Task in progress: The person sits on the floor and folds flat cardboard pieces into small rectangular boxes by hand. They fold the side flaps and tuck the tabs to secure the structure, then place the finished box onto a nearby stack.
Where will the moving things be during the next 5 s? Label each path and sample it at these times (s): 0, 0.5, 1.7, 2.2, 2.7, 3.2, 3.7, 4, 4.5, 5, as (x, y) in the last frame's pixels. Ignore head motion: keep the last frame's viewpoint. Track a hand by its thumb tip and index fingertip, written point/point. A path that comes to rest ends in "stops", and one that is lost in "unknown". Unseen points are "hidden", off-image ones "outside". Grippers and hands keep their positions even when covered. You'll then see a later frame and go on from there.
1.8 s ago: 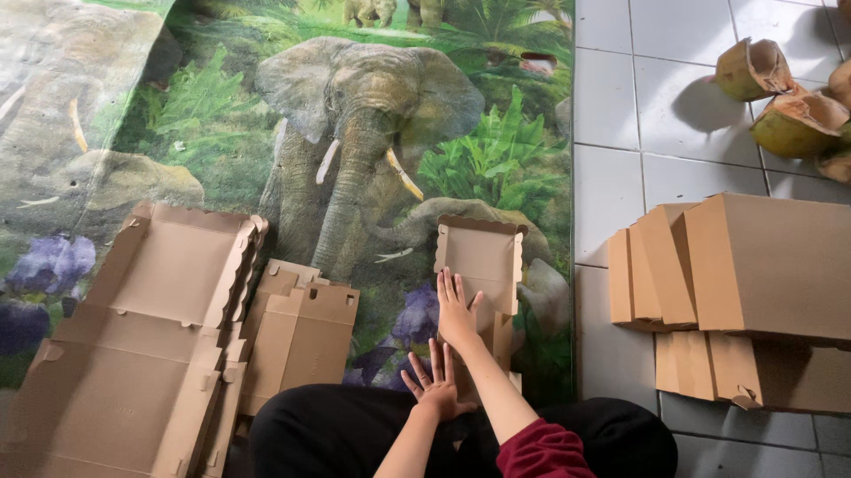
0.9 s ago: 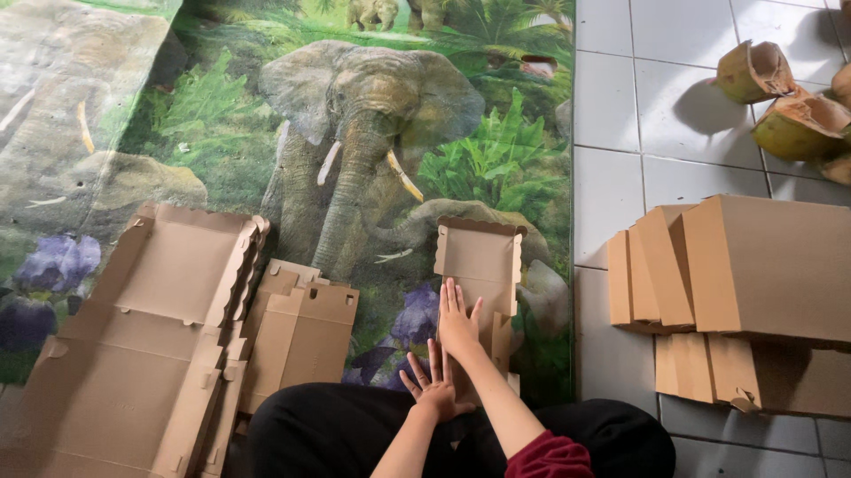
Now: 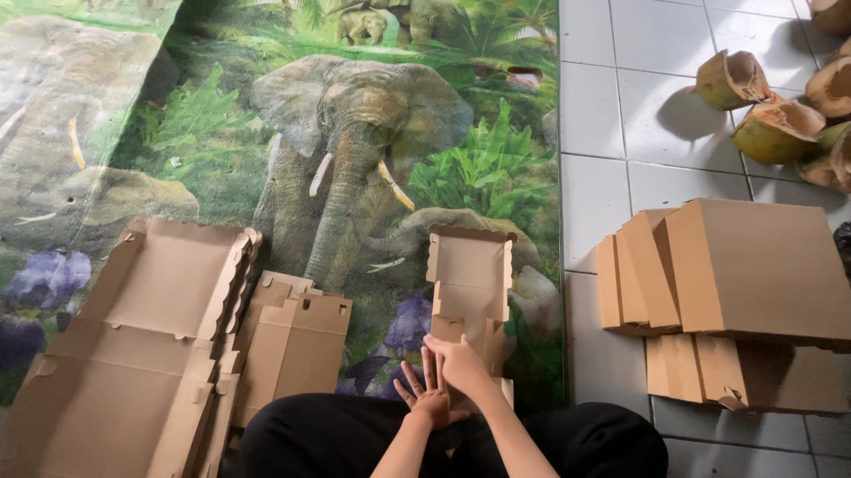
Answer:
small brown cardboard box with scalloped lid: (468, 315) (468, 313) (468, 320) (472, 329) (478, 334) (474, 325) stops
left hand: (470, 416)/(438, 353) (474, 413)/(438, 353) (473, 420)/(438, 357) (449, 394)/(437, 363) (448, 381)/(447, 375) (431, 367)/(428, 366) (420, 359)/(422, 360) (421, 364)/(422, 364) (451, 391)/(448, 390) (453, 389)/(446, 390)
right hand: (447, 351)/(425, 339) (484, 358)/(482, 319) (512, 332)/(514, 300) (493, 398)/(478, 377) (455, 412)/(457, 383) (457, 414)/(449, 398) (444, 421)/(450, 417) (456, 413)/(462, 412) (463, 389)/(464, 391) (464, 389)/(465, 391)

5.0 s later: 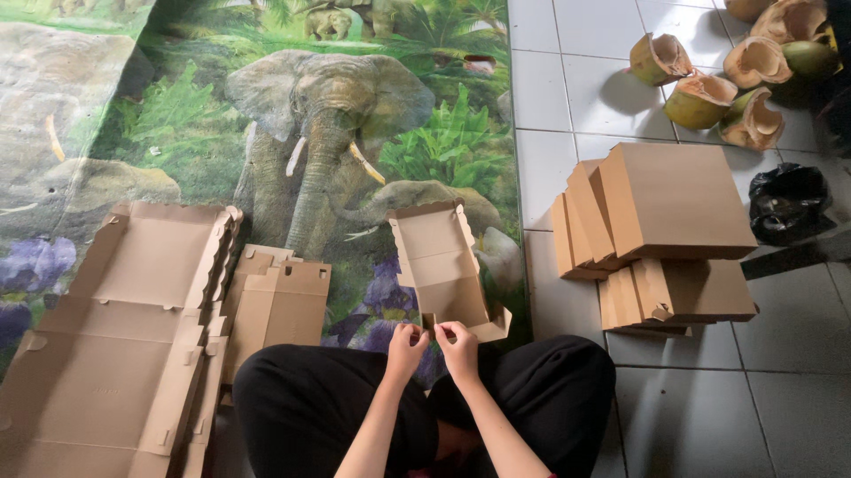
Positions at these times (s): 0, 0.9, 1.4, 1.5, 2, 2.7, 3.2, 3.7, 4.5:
left hand: (428, 333)/(422, 337) (427, 337)/(422, 336) (431, 334)/(423, 336) (433, 333)/(426, 334) (437, 328)/(434, 331) (428, 325)/(426, 325) (426, 321)/(425, 326) (402, 315)/(414, 322) (406, 317)/(416, 322)
right hand: (435, 326)/(437, 329) (431, 335)/(434, 334) (431, 334)/(429, 326) (435, 331)/(431, 323) (439, 325)/(436, 317) (433, 325)/(430, 314) (433, 323)/(430, 312) (421, 333)/(435, 326) (427, 325)/(429, 328)

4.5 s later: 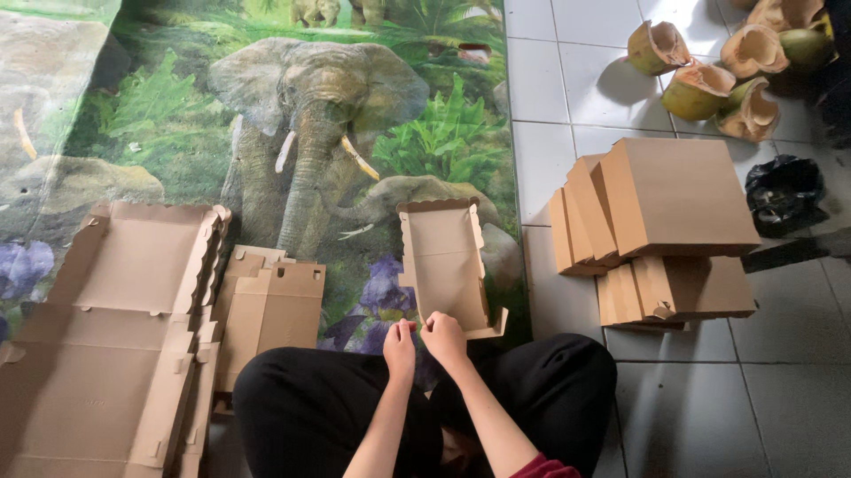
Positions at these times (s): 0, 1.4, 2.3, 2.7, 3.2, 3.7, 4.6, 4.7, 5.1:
small brown cardboard box with scalloped lid: (445, 270) (425, 289) (408, 285) (408, 281) (400, 275) (400, 274) (411, 278) stops
left hand: (403, 319)/(414, 324) (448, 371)/(441, 364) (434, 364)/(435, 369) (433, 349)/(431, 346) (429, 340)/(426, 335) (431, 337)/(429, 335) (434, 347)/(444, 334) (436, 348)/(446, 335) (443, 355)/(449, 335)
right hand: (426, 328)/(428, 331) (443, 339)/(453, 343) (464, 315)/(472, 328) (445, 331)/(457, 327) (428, 335)/(441, 327) (433, 336)/(441, 328) (440, 334)/(450, 326) stops

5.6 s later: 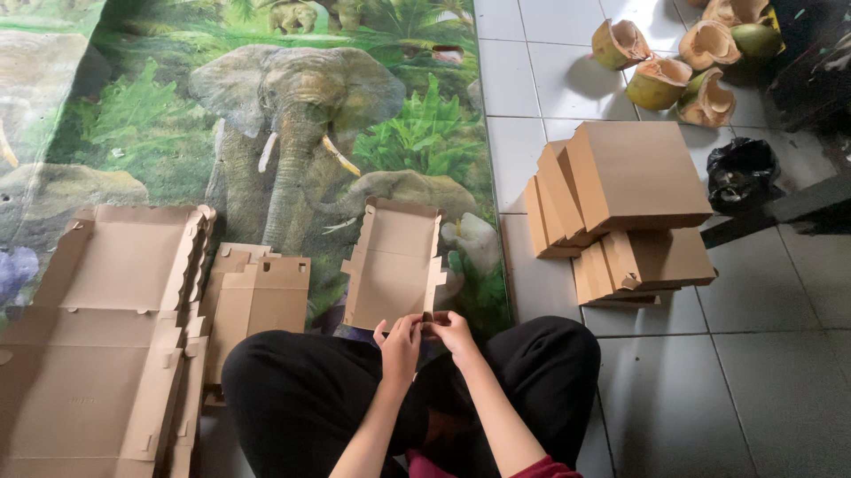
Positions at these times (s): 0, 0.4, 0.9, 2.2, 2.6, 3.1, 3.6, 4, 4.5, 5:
small brown cardboard box with scalloped lid: (394, 268) (394, 265) (392, 265) (399, 265) (406, 269) (411, 267) (411, 265) (415, 270) (413, 275) (412, 280)
left hand: (418, 322)/(419, 320) (422, 321)/(422, 321) (412, 324)/(416, 327) (389, 306)/(394, 298) (368, 292)/(363, 291) (381, 280)/(375, 279) (374, 280)/(372, 279) (375, 281)/(372, 280) (395, 297)/(382, 292) (380, 295)/(369, 292)
right hand: (417, 321)/(429, 315) (419, 321)/(429, 315) (418, 318)/(426, 323) (425, 325)/(431, 334) (439, 301)/(458, 316) (357, 253)/(376, 236) (363, 260)/(373, 240) (389, 263)/(388, 256) (386, 264)/(390, 262) (389, 290)/(389, 285)

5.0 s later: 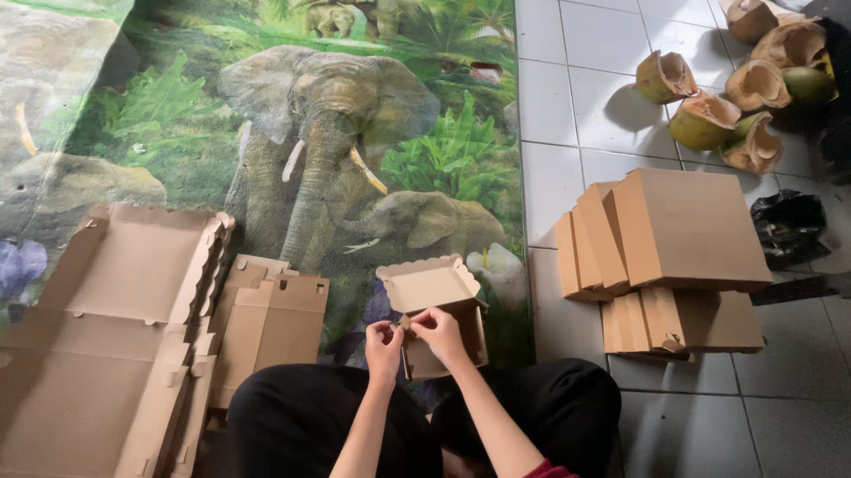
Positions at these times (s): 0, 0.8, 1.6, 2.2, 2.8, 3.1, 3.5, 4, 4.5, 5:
left hand: (401, 328)/(389, 323) (400, 322)/(386, 316) (394, 322)/(380, 315) (395, 325)/(387, 318) (393, 324)/(388, 326) (401, 326)/(394, 324) (421, 354)/(423, 346) (451, 393)/(444, 365) (441, 393)/(454, 379) (446, 394)/(457, 379)
right hand: (412, 326)/(412, 320) (408, 331)/(409, 322) (401, 319)/(401, 317) (394, 321)/(396, 318) (413, 329)/(411, 324) (504, 340)/(502, 325) (479, 337)/(483, 326) (464, 344)/(465, 344) (472, 338)/(469, 340) (467, 341)/(470, 347)

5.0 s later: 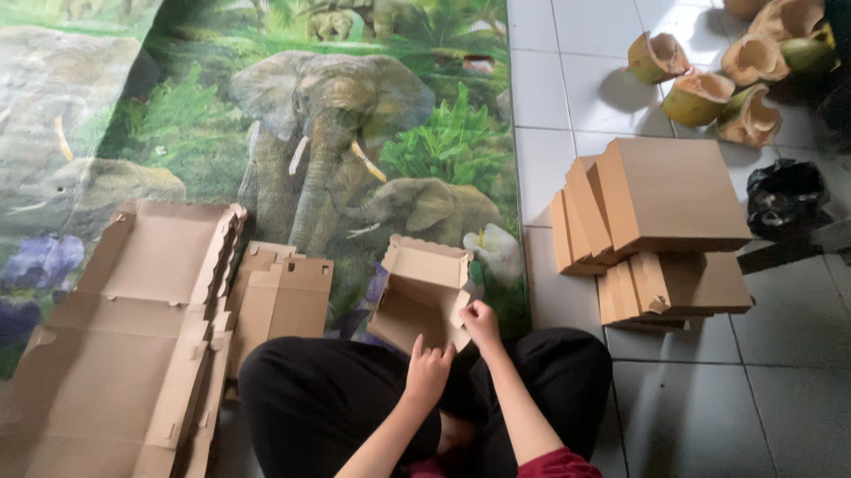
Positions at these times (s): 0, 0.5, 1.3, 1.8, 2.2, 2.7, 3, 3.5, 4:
left hand: (441, 359)/(451, 345) (444, 349)/(438, 325) (449, 314)/(447, 314) (450, 315)/(450, 320) (453, 316)/(451, 319) (450, 317)/(447, 318) (450, 318)/(448, 317) (444, 307)/(444, 309) (447, 308)/(444, 309)
right hand: (462, 312)/(465, 318) (453, 310)/(455, 311) (453, 312)/(458, 308) (455, 314)/(458, 306) (456, 312)/(460, 304) (451, 312)/(458, 309) (451, 312)/(459, 307) stops

